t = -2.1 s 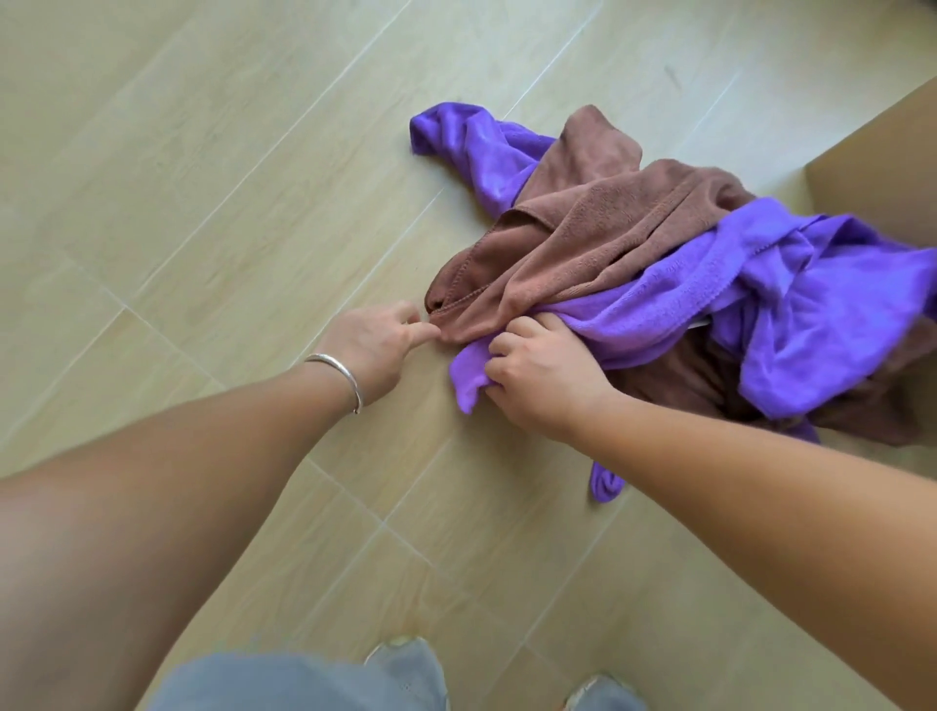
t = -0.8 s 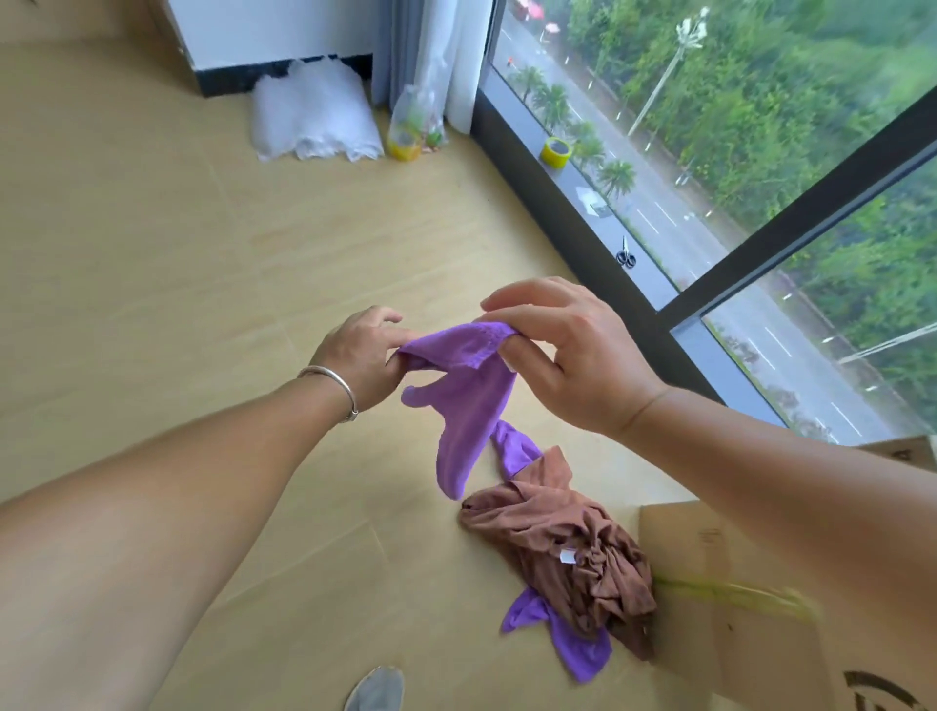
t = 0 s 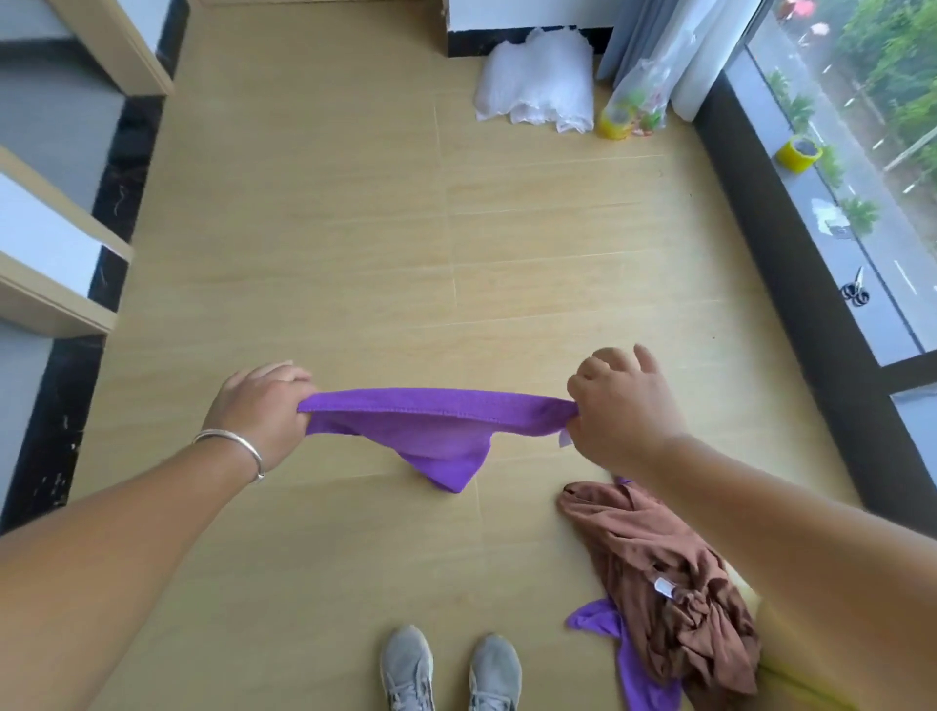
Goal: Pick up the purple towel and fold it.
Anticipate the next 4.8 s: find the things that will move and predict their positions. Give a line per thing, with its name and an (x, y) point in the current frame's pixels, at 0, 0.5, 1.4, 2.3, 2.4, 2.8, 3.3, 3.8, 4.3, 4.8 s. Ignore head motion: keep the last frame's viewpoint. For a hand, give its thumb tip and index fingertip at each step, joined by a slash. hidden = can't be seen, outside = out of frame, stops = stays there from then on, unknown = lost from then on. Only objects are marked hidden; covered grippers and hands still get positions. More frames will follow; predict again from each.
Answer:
purple towel: (439, 430) (405, 369) (400, 432) (421, 495) (425, 486) (430, 477) (428, 429) (428, 431) (427, 425) (423, 465)
left hand: (302, 403)/(320, 397) (263, 292)/(263, 309) (261, 548)/(280, 521) (344, 463)/(344, 467) (351, 433)/(352, 439) (412, 480)/(405, 452) (402, 442)/(394, 417) (390, 499)/(386, 469) (364, 487)/(373, 465) (340, 456)/(340, 427)
right hand: (567, 426)/(580, 406) (548, 280)/(540, 286) (554, 484)/(544, 472) (497, 452)/(498, 462) (494, 425)/(495, 435) (463, 470)/(462, 444) (455, 439)/(455, 415) (467, 495)/(462, 466) (478, 478)/(476, 462) (492, 441)/(491, 416)

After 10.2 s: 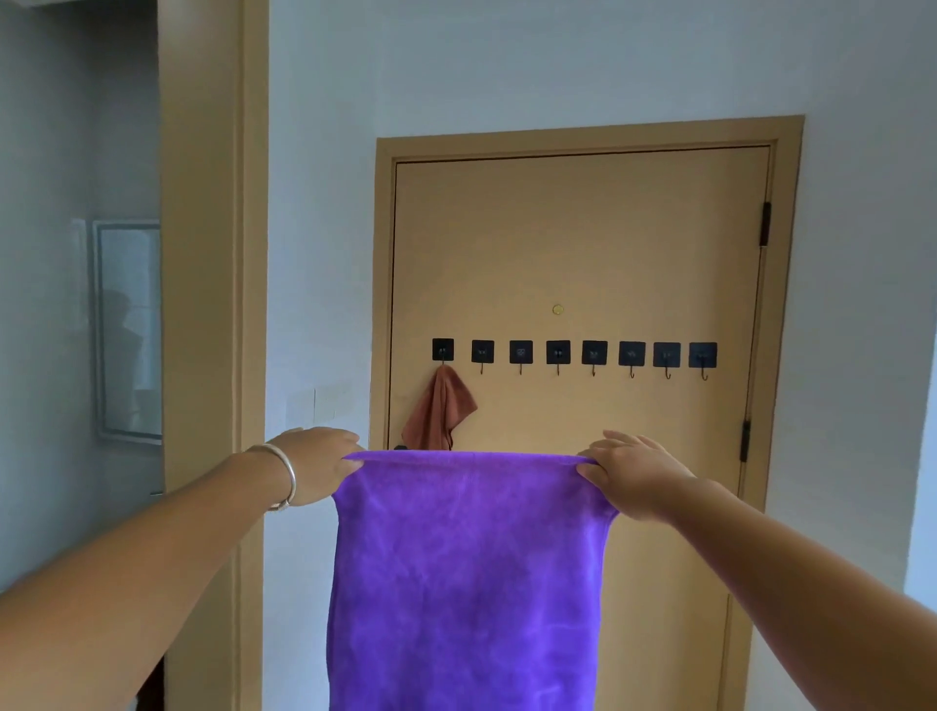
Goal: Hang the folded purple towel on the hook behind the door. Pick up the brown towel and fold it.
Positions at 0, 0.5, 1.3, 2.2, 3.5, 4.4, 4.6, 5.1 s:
purple towel: (466, 583) (446, 507) (450, 440) (469, 398) (477, 423) hidden hidden hidden
left hand: (358, 454)/(357, 451) (375, 434)/(373, 436) (409, 392)/(406, 398) (431, 362)/(447, 353) (511, 375)/(517, 362) (683, 421)/(699, 394) (721, 451)/(744, 420) (799, 585)/(871, 535)
right hand: (579, 459)/(574, 458) (529, 439)/(529, 442) (518, 397)/(522, 405) (510, 361)/(497, 353) (550, 398)/(545, 386) (748, 451)/(766, 422) (775, 490)/(807, 456) (751, 708)/(851, 665)

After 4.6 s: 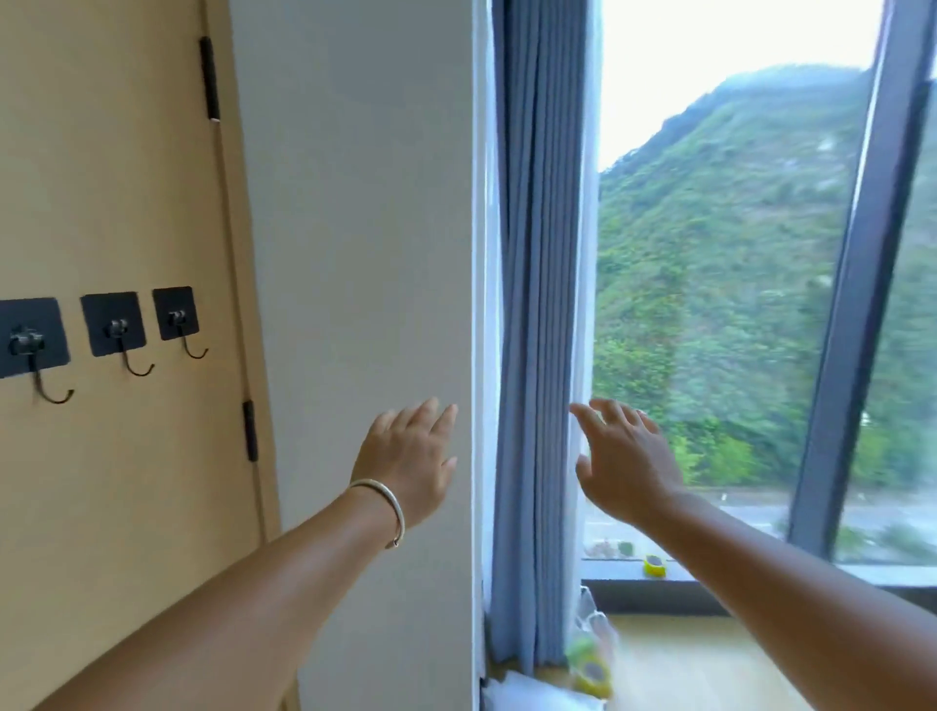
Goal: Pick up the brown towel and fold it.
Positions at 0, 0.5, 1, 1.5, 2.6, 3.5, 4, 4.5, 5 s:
left hand: (455, 451)/(454, 394) (912, 507)/(906, 431) outside unknown
right hand: (581, 456)/(574, 404) outside unknown

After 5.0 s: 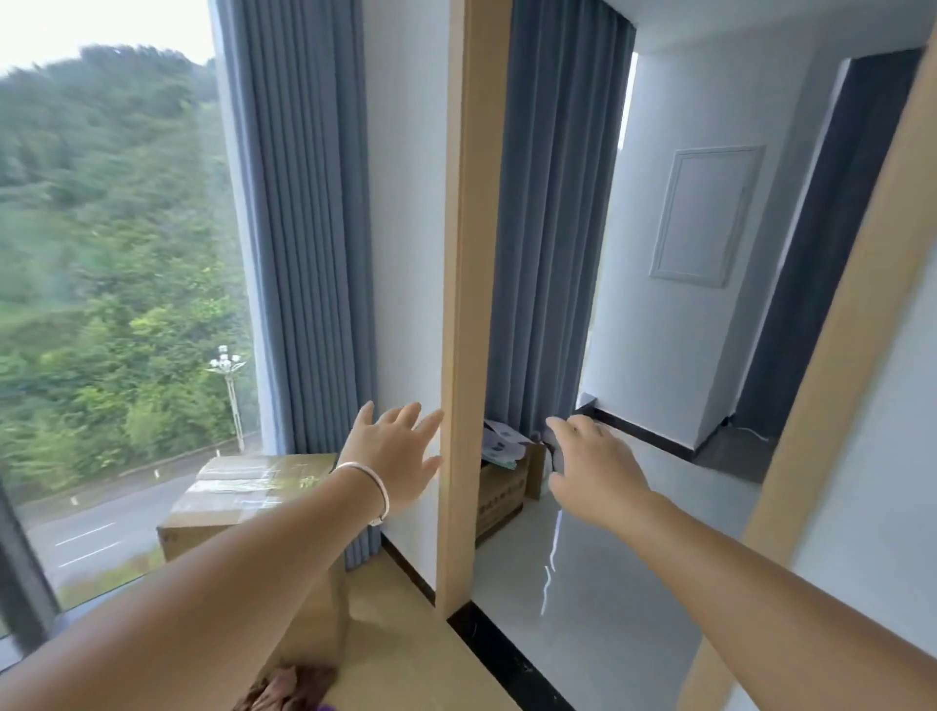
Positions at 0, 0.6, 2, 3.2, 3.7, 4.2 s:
left hand: (444, 450)/(442, 402) (236, 424)/(228, 395) outside outside outside outside
right hand: (556, 467)/(550, 414) (310, 416)/(301, 383) (261, 645)/(242, 646) outside outside outside/(95, 708)

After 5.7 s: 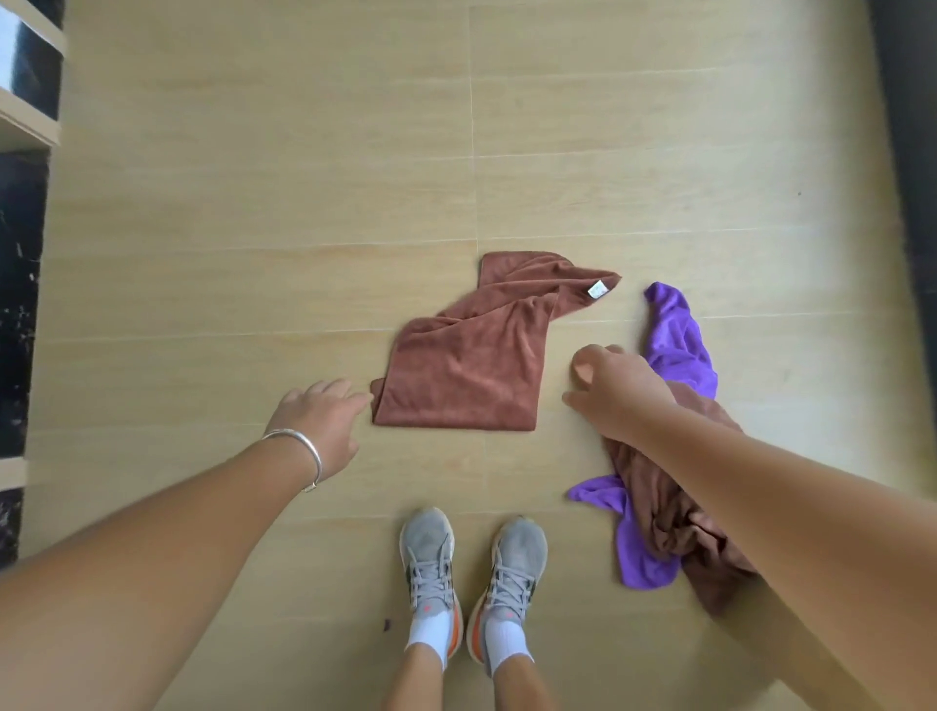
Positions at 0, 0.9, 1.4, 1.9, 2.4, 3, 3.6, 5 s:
brown towel: (476, 352) (476, 352) (476, 352) (483, 351) (482, 364) (481, 330) (445, 281) outside
left hand: (356, 437)/(370, 388) (423, 334)/(424, 301) (489, 254)/(486, 231) (511, 256)/(510, 222) (504, 260)/(510, 254) (486, 193)/(490, 189) (394, 62)/(395, 81) outside
right hand: (568, 387)/(576, 357) (579, 330)/(595, 309) (600, 267)/(612, 260) (597, 271)/(623, 254) (589, 304)/(609, 282) (611, 261)/(609, 261) (620, 35)/(616, 45) outside

